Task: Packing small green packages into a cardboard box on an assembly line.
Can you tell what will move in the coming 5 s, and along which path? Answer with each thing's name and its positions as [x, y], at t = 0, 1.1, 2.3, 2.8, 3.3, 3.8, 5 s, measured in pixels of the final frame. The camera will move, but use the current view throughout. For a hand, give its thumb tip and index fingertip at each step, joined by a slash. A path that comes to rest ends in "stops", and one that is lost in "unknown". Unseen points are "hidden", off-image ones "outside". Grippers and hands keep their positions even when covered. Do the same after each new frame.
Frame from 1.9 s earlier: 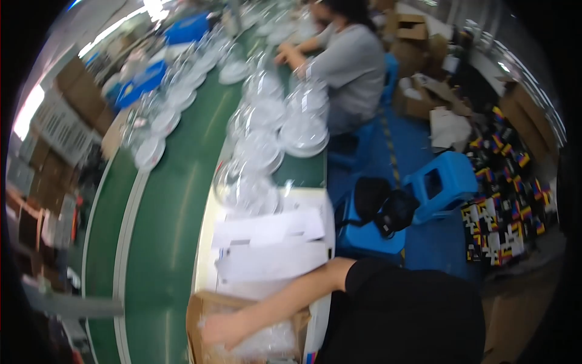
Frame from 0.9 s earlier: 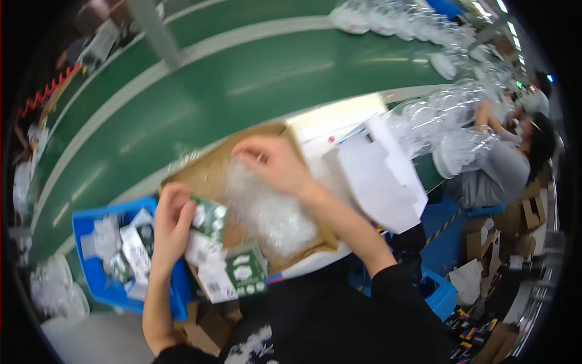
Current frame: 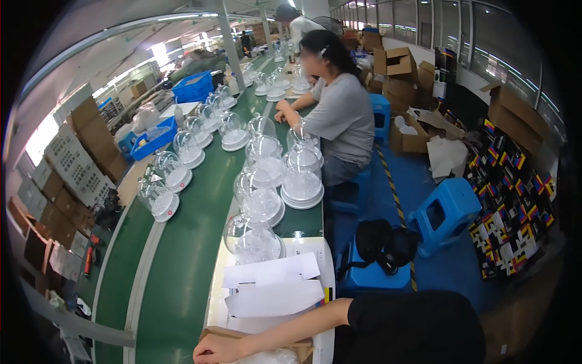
green and white hang tag: hidden hidden [202, 349] hidden hidden hidden [209, 361]
thin clear plastic tag loop: hidden hidden [184, 327] hidden hidden hidden [200, 344]
left hand: outside outside [190, 348]/[182, 342] [192, 351]/[191, 345] [192, 353]/[192, 351] [190, 353]/[193, 355] [195, 351]/[196, 348]
right hand: [199, 361]/outside outside [189, 334]/[192, 341] [193, 342]/[194, 348] [202, 357]/[203, 357] [198, 353]/[200, 354] [207, 347]/[205, 347]

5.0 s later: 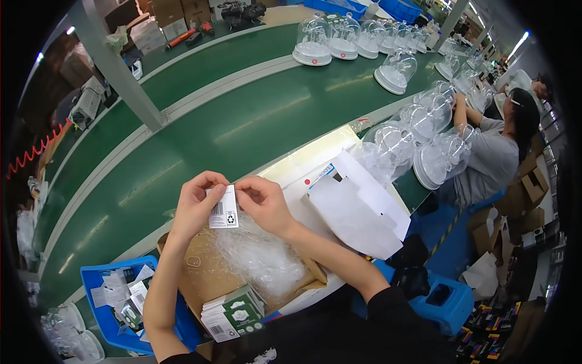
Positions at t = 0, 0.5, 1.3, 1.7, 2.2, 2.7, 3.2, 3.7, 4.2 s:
green and white hang tag: [223, 207] [229, 207] [230, 210] [230, 211] [222, 179] [212, 198] [221, 185] [212, 183] hidden
left hand: [223, 187]/[227, 185] [231, 190]/[230, 183] [216, 189]/[219, 192] [217, 185]/[220, 187] [203, 173]/[205, 175] [194, 171]/[195, 171] [201, 177]/[201, 166] [208, 181]/[206, 174] [219, 187]/[213, 174]
right hand: [238, 194]/[234, 192] [242, 188]/[239, 186] [224, 186]/[224, 184] [225, 188]/[225, 191] [219, 205]/[214, 203] [222, 191]/[215, 189] [228, 171]/[219, 170] [225, 181]/[218, 178] [231, 186]/[227, 183]

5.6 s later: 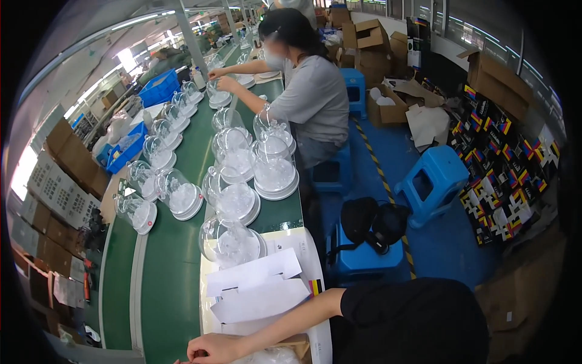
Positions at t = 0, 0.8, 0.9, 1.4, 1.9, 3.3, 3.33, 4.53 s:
green and white hang tag: hidden outside outside outside [214, 361] [179, 310] [173, 300] [154, 227]
thin clear plastic tag loop: hidden hidden hidden hidden [197, 355] [165, 283] [161, 276] [148, 209]
left hand: [190, 363]/[178, 361] outside/[189, 363] outside/[191, 363] outside/[192, 363] [198, 358]/[190, 355] [171, 308]/[166, 301] [165, 294]/[160, 287] [147, 220]/[145, 216]
right hand: [198, 361]/[198, 360] [201, 363]/[203, 360] [202, 363]/[204, 359] [201, 362]/[204, 359] [201, 352]/[202, 352] [170, 282]/[170, 279] [165, 271]/[166, 267] [152, 204]/[155, 202]

